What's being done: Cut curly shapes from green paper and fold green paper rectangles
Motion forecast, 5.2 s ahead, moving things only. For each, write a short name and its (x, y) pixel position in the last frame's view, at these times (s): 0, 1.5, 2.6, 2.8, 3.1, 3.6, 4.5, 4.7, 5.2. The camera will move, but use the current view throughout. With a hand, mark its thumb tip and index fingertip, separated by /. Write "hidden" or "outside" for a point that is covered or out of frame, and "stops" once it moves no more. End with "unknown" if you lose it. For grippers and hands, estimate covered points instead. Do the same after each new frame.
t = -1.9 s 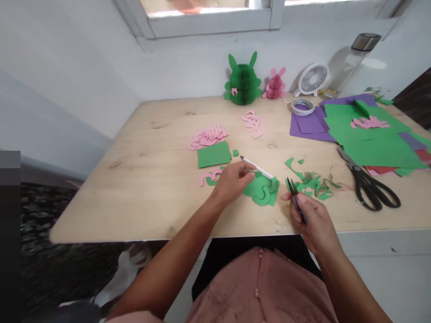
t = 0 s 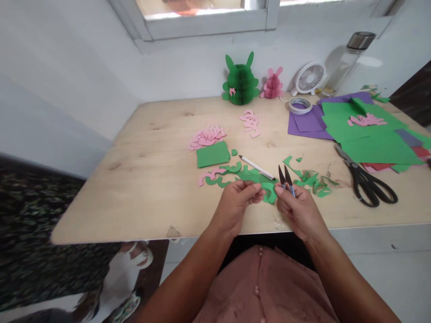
small thread snips with blue handle: (287, 183) (281, 180) (285, 188) (289, 176) (286, 175) (283, 187) (284, 180) (287, 193) (276, 199)
curly green paper cutout: (268, 188) (263, 191) (261, 193) (264, 194) (265, 195) (269, 200) (257, 197) (254, 195) (253, 198)
left hand: (264, 185)/(259, 188) (261, 186)/(258, 188) (255, 179)/(252, 184) (259, 183)/(257, 187) (261, 185)/(258, 186) (259, 183)/(256, 189) (262, 190)/(257, 192) stops
right hand: (274, 188)/(279, 194) (268, 190)/(272, 192) (285, 188)/(275, 190) (277, 181)/(273, 182) (270, 180)/(273, 187) (284, 181)/(272, 186) (282, 181)/(275, 187) (289, 189)/(279, 201) (280, 198)/(275, 214)

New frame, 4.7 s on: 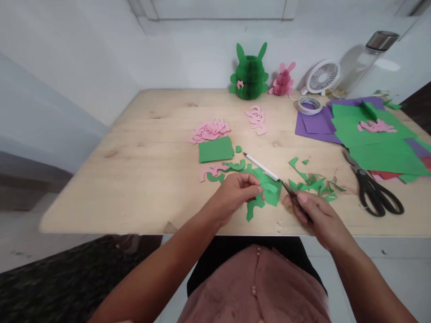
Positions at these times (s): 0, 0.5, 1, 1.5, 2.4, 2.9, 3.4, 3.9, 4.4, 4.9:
small thread snips with blue handle: (294, 197) (281, 202) (282, 203) (283, 202) (283, 201) stops
right hand: (297, 193)/(284, 204) (286, 202)/(278, 218) (286, 200)/(278, 216) stops

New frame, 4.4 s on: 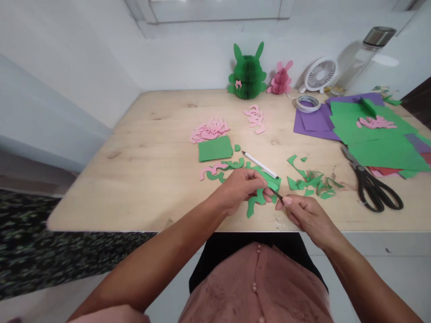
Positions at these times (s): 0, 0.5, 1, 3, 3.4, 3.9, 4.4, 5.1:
small thread snips with blue handle: (279, 197) (279, 196) (280, 197) (295, 184) (293, 180) (289, 180) (286, 195) (281, 198)
curly green paper cutout: (258, 197) (258, 196) (258, 197) (266, 199) (268, 197) (267, 199) (259, 196) (258, 200)
left hand: (268, 185)/(264, 188) (268, 184)/(265, 187) (268, 185)/(265, 189) (274, 187)/(267, 191) (278, 193)/(270, 196) (274, 190)/(267, 193) (265, 184)/(259, 188) (268, 186)/(263, 190)
right hand: (283, 196)/(277, 211) (283, 196)/(276, 210) (282, 195)/(277, 210) (282, 188)/(280, 191) (279, 184)/(280, 191) (274, 185)/(278, 193) (290, 195)/(284, 212) (283, 197)/(278, 213)

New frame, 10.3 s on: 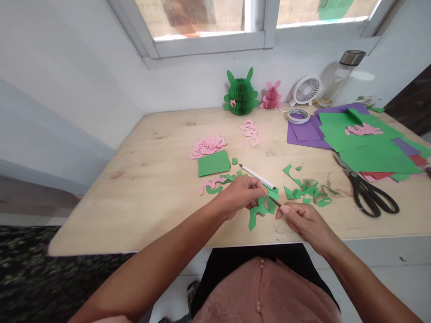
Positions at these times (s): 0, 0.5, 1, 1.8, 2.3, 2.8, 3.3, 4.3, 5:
small thread snips with blue handle: (277, 204) (278, 203) (277, 204) (277, 203) (278, 203) (278, 204) (278, 203) (293, 192) (289, 192)
right hand: (279, 206)/(278, 221) (279, 207)/(279, 221) (279, 206)/(278, 221) (279, 205)/(279, 221) (279, 205)/(278, 220) (279, 207)/(278, 222) (279, 206)/(277, 221) (291, 196)/(282, 202) (277, 196)/(280, 204)

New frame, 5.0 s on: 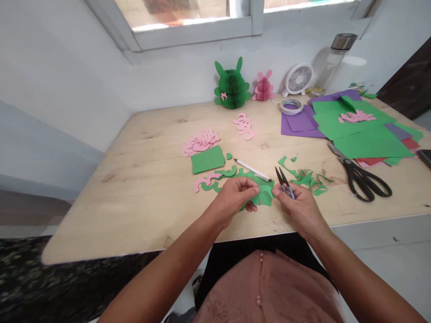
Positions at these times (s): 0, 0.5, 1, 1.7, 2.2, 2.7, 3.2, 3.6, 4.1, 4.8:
small thread snips with blue handle: (284, 183) (277, 209) (275, 208) (274, 204) (273, 203) (273, 203) (277, 209) (286, 188) (288, 184) (279, 186)
curly green paper cutout: (259, 196) (254, 196) (253, 195) (252, 196) (253, 196) (252, 197) (251, 196) (260, 197) (252, 189) (255, 192)
left hand: (263, 191)/(258, 193) (257, 190)/(254, 191) (259, 189)/(253, 193) (259, 189)/(253, 191) (258, 188)/(253, 190) (258, 188)/(253, 191) (258, 187)/(252, 188) (264, 195)/(258, 196) (231, 183)/(230, 183) (256, 190)/(252, 198)
right hand: (272, 187)/(276, 195) (278, 202)/(267, 217) (275, 201)/(264, 214) (274, 200)/(265, 212) (274, 202)/(265, 213) (273, 202)/(265, 214) (278, 204)/(269, 216) (273, 194)/(276, 200) (273, 188)/(276, 194) (273, 192)/(271, 198)

